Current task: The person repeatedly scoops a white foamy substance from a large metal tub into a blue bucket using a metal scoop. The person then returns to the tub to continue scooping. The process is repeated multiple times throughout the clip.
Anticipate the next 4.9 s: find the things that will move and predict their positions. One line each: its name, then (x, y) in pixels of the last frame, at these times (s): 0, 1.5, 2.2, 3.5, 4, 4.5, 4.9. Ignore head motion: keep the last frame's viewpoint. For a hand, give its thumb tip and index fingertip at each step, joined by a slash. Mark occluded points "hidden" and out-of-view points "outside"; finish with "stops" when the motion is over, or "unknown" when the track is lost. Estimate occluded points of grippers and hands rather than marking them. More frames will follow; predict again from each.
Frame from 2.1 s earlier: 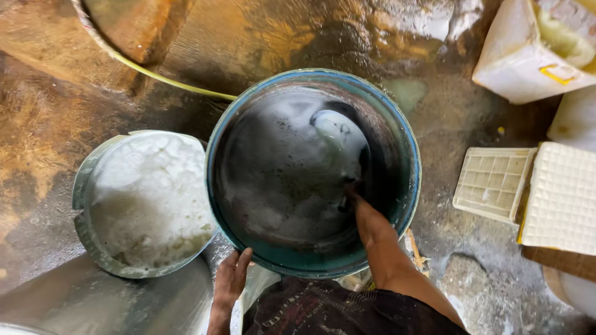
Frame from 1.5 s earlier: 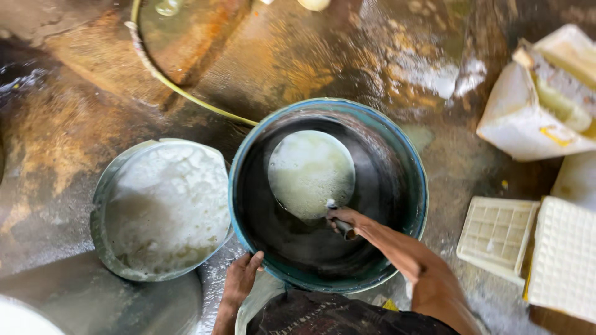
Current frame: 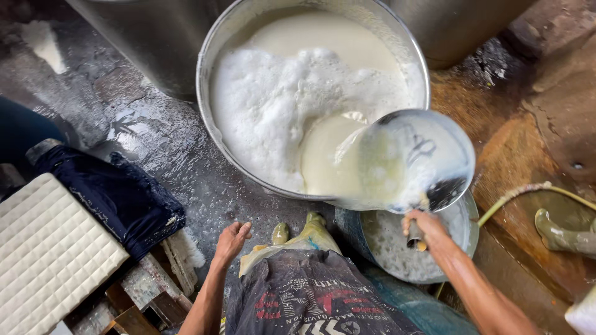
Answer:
wide metal scoop with short handle: (416, 165) (274, 71) (372, 93) (253, 68) (289, 97) (364, 102) (378, 108)
left hand: (251, 220)/(250, 226) (269, 203)/(265, 212) (278, 198)/(271, 206) (268, 208)/(268, 217) (271, 201)/(266, 210) (276, 196)/(272, 203) (275, 198)/(276, 210)
right hand: (408, 213)/(407, 219) (289, 84)/(292, 58) (387, 114)/(394, 93) (276, 79)/(275, 66) (313, 108)/(308, 79) (379, 120)/(385, 97) (388, 139)/(389, 142)

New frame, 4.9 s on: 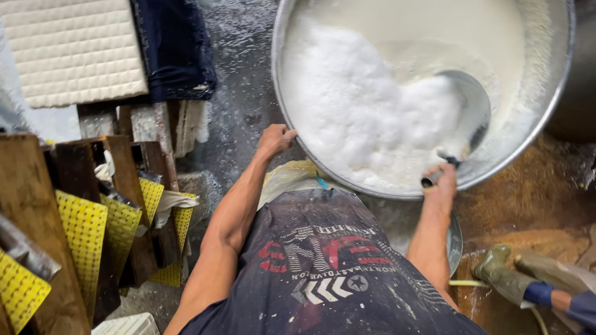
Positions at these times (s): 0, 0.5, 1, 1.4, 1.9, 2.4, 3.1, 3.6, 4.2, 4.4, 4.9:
wide metal scoop with short handle: (463, 119) (442, 34) outside (399, 41) (461, 96) (439, 96) outside (396, 31) (461, 98) (461, 121) (435, 54)
left hand: (298, 130)/(292, 140) (290, 134)/(284, 145) (285, 137)/(281, 149) (289, 133)/(285, 143) (297, 126)/(293, 135) (297, 126)/(293, 136) (288, 130)/(285, 143) (289, 129)/(286, 141) (297, 125)/(293, 136) (298, 125)/(294, 135) (293, 127)/(288, 140)
right hand: (444, 156)/(442, 159) (427, 65)/(423, 71) (391, 24)/outside (408, 70)/(429, 34) (459, 130)/(491, 108) (433, 129)/(438, 126) (402, 7)/outside (404, 56)/(423, 21) (461, 128)/(477, 115) (454, 152)/(468, 147) (428, 87)/(425, 90)

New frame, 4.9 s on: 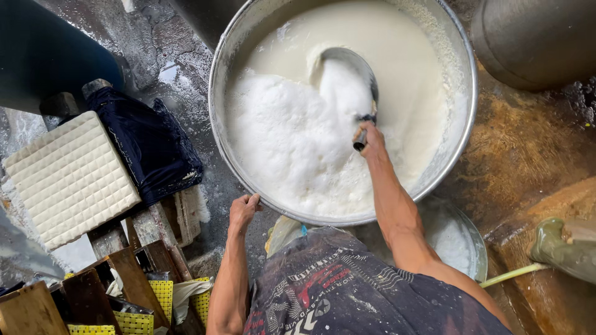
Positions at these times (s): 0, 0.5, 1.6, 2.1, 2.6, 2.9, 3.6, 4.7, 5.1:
wide metal scoop with short handle: (352, 88) (281, 49) (382, 133) (363, 182) outside outside outside outside outside
left hand: (259, 193)/(260, 204) (256, 195)/(258, 208) (268, 186)/(264, 195) (278, 209)/(273, 213) (329, 318)/(330, 304) outside (328, 332)/(322, 324) (321, 309)/(316, 301) (303, 266)/(298, 262)
right hand: (360, 116)/(359, 118) (304, 65)/(309, 54) (379, 149)/(402, 128) (364, 219)/(393, 195) outside outside outside outside outside

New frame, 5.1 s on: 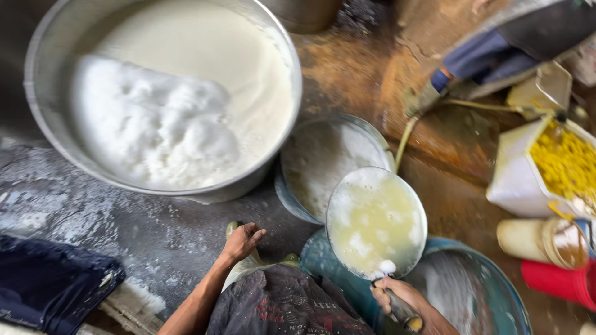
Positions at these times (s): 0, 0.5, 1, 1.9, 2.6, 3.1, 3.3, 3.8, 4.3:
wide metal scoop with short handle: (376, 225) (299, 142) (429, 200) (409, 323) (418, 304) (436, 294) (402, 242) (312, 150) (268, 40)
left hand: (265, 230)/(260, 234) (221, 218)/(218, 222) (318, 240)/(314, 225) (355, 280)/(338, 280) (366, 284)/(352, 280) (298, 242)/(290, 242) (261, 225)/(255, 225) (175, 209)/(174, 213) (181, 194)/(181, 204)
right hand: (378, 283)/(377, 292) (312, 186)/(315, 195) (392, 220)/(389, 221) (380, 327)/(378, 330) outside outside (392, 298)/(387, 306) (322, 194)/(323, 200) (293, 73)/(297, 61)

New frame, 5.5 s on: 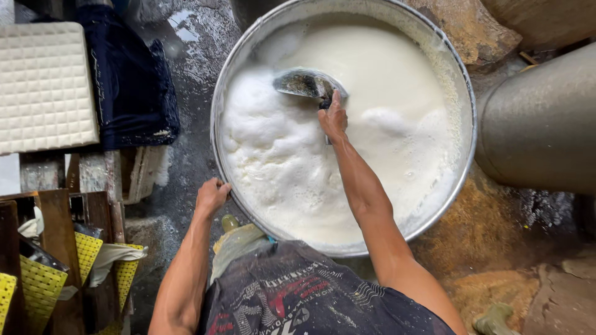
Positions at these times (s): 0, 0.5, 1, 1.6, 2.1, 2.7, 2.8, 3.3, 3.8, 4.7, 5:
wide metal scoop with short handle: (310, 87) (367, 142) (383, 180) (343, 81) (295, 98) (363, 153) (376, 170) (380, 172) (352, 85) (336, 118) (372, 150)
left hand: (232, 183)/(226, 187) (241, 178)/(232, 183) (241, 179)/(234, 189) (231, 183)/(229, 195) (229, 185)/(227, 197) (240, 178)/(239, 186) (241, 178)/(239, 186) (241, 179)/(240, 187) (235, 183)/(233, 193) (233, 184)/(232, 193) (238, 179)/(238, 188)
right hand: (319, 107)/(339, 78) (371, 165)/(401, 146) (372, 208)/(373, 212) (340, 114)/(338, 114) (308, 115)/(326, 87) (371, 179)/(391, 162) (379, 196)/(397, 183) (370, 206)/(367, 207) (349, 119)/(346, 119) (345, 138)/(366, 113) (376, 170)/(400, 153)

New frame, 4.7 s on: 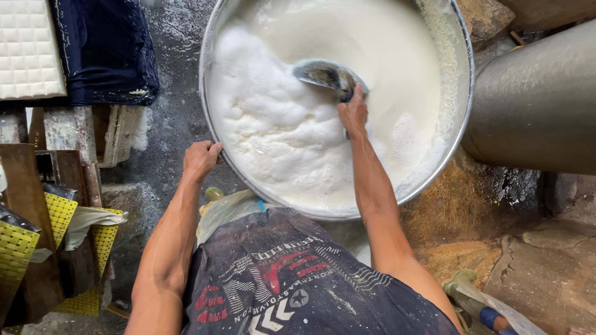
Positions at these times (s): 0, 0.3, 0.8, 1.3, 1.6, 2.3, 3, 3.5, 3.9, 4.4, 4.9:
wide metal scoop with short handle: (331, 79) (365, 115) (381, 145) (362, 63) (326, 23) (323, 82) (371, 156) (345, 74) (291, 28) (297, 84) (332, 134)
left hand: (220, 145)/(219, 155) (225, 140)/(225, 149) (228, 140)/(227, 151) (220, 142)/(217, 155) (214, 145)/(212, 158) (220, 142)/(217, 154) (236, 142)/(235, 151) (227, 144)/(226, 154) (219, 147)/(218, 159) (222, 142)/(220, 154) (231, 140)/(224, 152)
right hand: (339, 101)/(361, 75) (368, 136)/(393, 119) (369, 181)/(375, 177) (350, 99)/(348, 102) (332, 54)/(336, 52) (328, 98)/(341, 79) (371, 191)/(376, 186) (340, 110)/(341, 114) (310, 60)/(315, 50) (308, 99)/(320, 82) (328, 147)/(349, 135)

